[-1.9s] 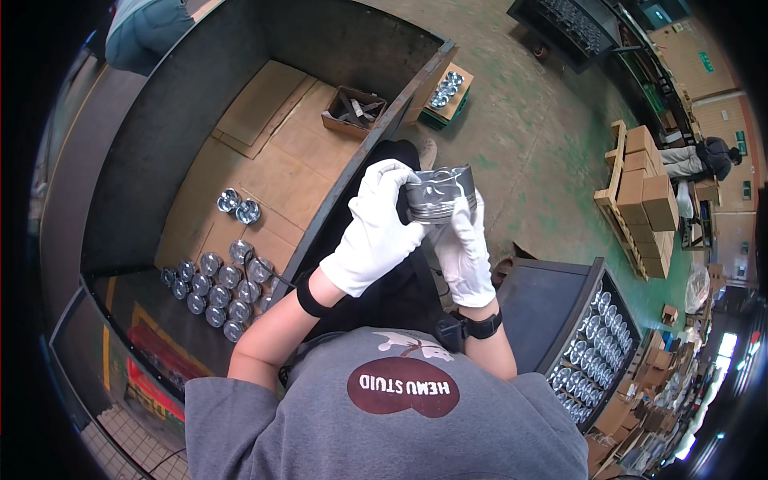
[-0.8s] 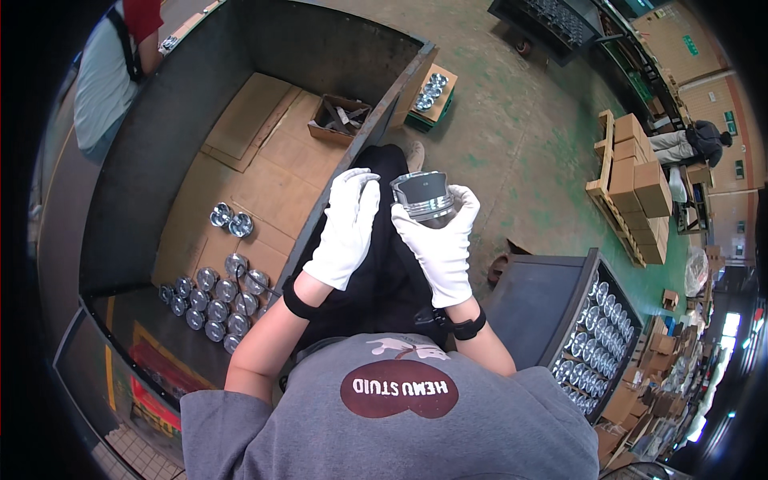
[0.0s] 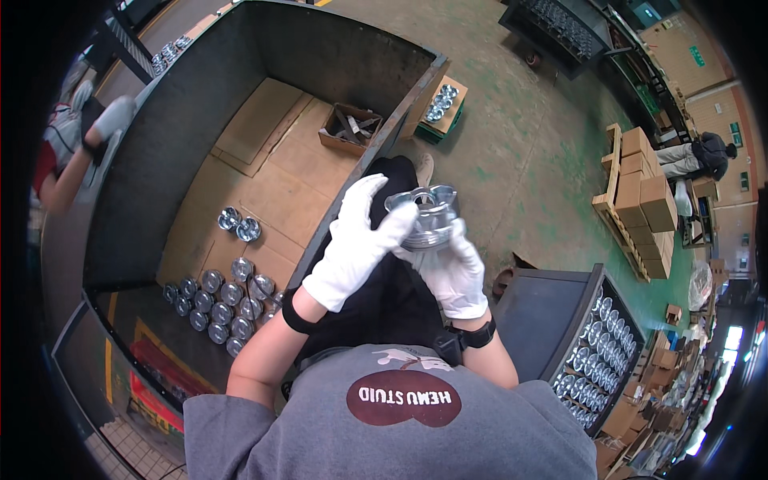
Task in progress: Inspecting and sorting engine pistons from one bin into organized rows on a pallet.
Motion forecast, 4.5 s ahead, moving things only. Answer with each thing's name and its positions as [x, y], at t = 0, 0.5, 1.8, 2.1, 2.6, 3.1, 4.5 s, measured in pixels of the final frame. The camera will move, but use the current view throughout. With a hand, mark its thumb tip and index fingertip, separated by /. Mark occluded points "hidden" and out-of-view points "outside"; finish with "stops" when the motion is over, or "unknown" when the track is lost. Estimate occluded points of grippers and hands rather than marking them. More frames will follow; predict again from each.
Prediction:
silver engine piston: [425, 217] [447, 230] [348, 228] [215, 209] [275, 248] [268, 246] [268, 246]
silver engine piston: [242, 269] [242, 269] [242, 269] [242, 269] [242, 269] [244, 265] [438, 208]
left hand: [411, 226]/[383, 183] [441, 277]/[419, 205] [369, 254]/[348, 198] [242, 220]/[226, 214] [282, 259]/[269, 248] [261, 267]/[239, 262] [425, 242]/[408, 215]
right hand: [455, 221]/[434, 197] [474, 214]/[439, 195] [412, 184]/[367, 167] [309, 230]/[301, 210] [316, 235]/[310, 218] [320, 237]/[313, 222] [452, 223]/[463, 196]

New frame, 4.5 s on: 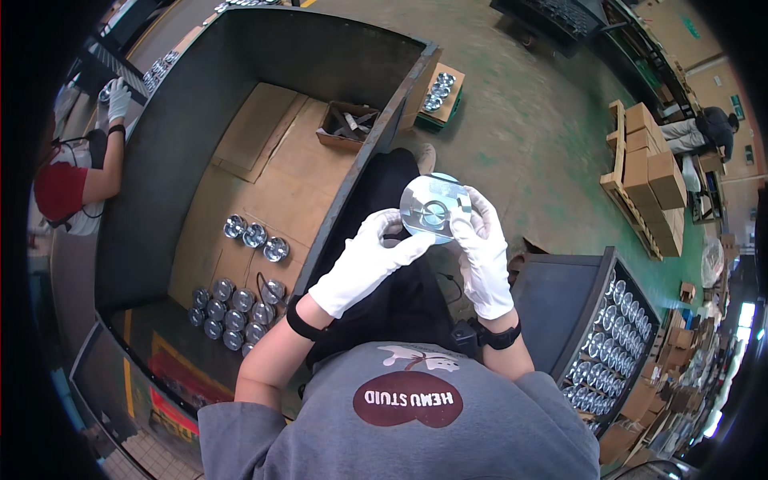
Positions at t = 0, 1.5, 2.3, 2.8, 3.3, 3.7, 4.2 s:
silver engine piston: [434, 208] [405, 217] [402, 216] [411, 223] [391, 207] [405, 215] [396, 225]
left hand: [427, 241]/[409, 213] [411, 220]/[402, 223] [421, 211]/[413, 225] [427, 217]/[416, 232] [393, 233]/[393, 227] [402, 236]/[401, 236] [405, 249]/[385, 211]
right hand: [453, 219]/[464, 189] [452, 207]/[449, 196] unknown

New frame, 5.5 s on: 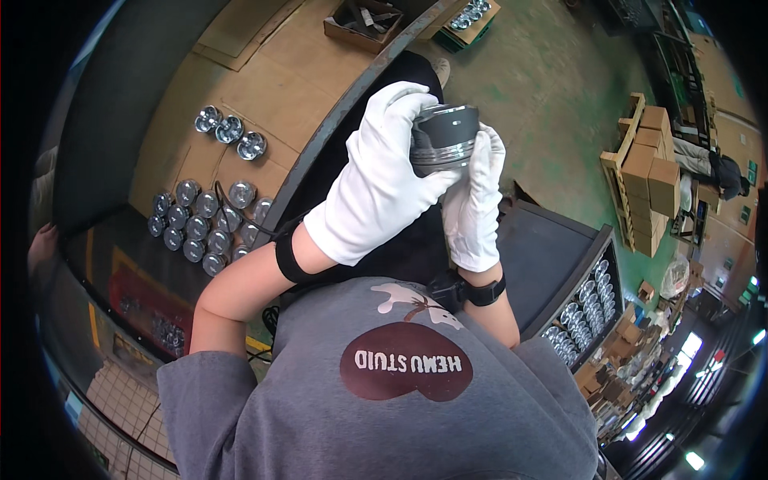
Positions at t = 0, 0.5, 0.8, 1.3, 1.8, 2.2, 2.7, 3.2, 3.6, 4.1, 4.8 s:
silver engine piston: [443, 139] [429, 138] [437, 144] [448, 134] [445, 151] [443, 148] [443, 150] [443, 144] [447, 140] [458, 146] [464, 141]
left hand: [447, 167]/[433, 103] [434, 162]/[417, 106] [441, 176]/[439, 116] [438, 170]/[426, 109] [452, 202]/[445, 125] [454, 202]/[443, 127] [454, 203]/[442, 124] [452, 190]/[437, 120] [436, 170]/[422, 128] [418, 171]/[422, 119] [409, 159]/[412, 110]
right hand: [483, 139]/[475, 122] [473, 132]/[411, 124] [463, 141]/[418, 133] [505, 133]/[445, 115] [454, 152]/[419, 144] [444, 157]/[417, 150] [446, 155]/[417, 147] [469, 146]/[424, 136] [483, 154]/[467, 123] [425, 162]/[489, 131] [474, 151]/[489, 130]

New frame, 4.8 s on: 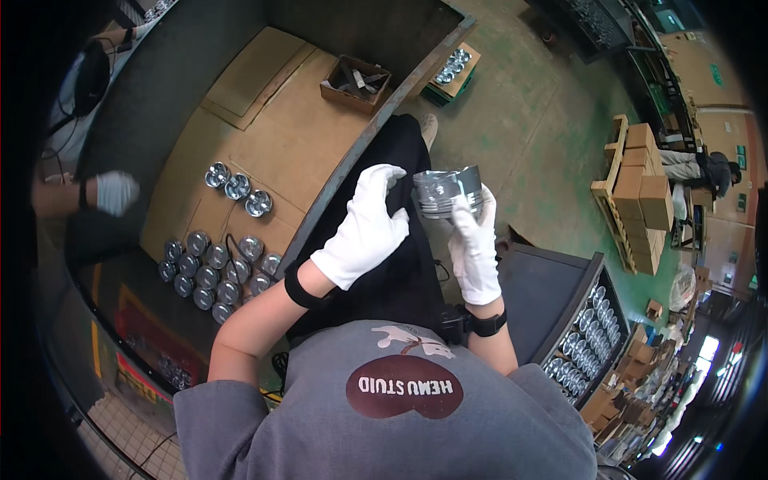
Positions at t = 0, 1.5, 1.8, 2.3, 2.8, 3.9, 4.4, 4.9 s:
silver engine piston: [448, 193] [488, 185] [495, 191] [479, 183] [435, 193] [405, 241] [397, 279] [327, 199]
flat metal scraper blade: hidden hidden [355, 80] [350, 74] [319, 136] [411, 171] [483, 187] [450, 185]
left hand: [402, 213]/[401, 170] [320, 80]/[317, 79] [362, 100]/[360, 94] [356, 86]/[357, 76] [276, 148]/[282, 135] [384, 223]/[376, 209] [404, 220]/[389, 216] [309, 169]/[309, 169]
right hand: [456, 202]/[470, 181] [502, 184]/[454, 176] [504, 192]/[464, 179] [500, 183]/[452, 172] [439, 190]/[412, 190] [434, 186]/[407, 171] [461, 182]/[416, 157] [446, 208]/[423, 194]

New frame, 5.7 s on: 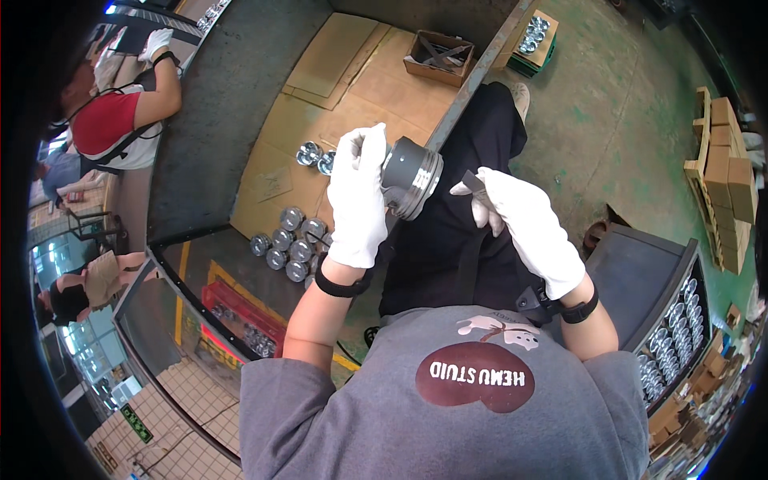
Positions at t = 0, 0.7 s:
flat metal scraper blade: [475, 185] [443, 195]
left hand: [374, 131]/[378, 135] [352, 134]/[366, 132]
right hand: [480, 198]/[465, 192] [404, 218]/[449, 211]

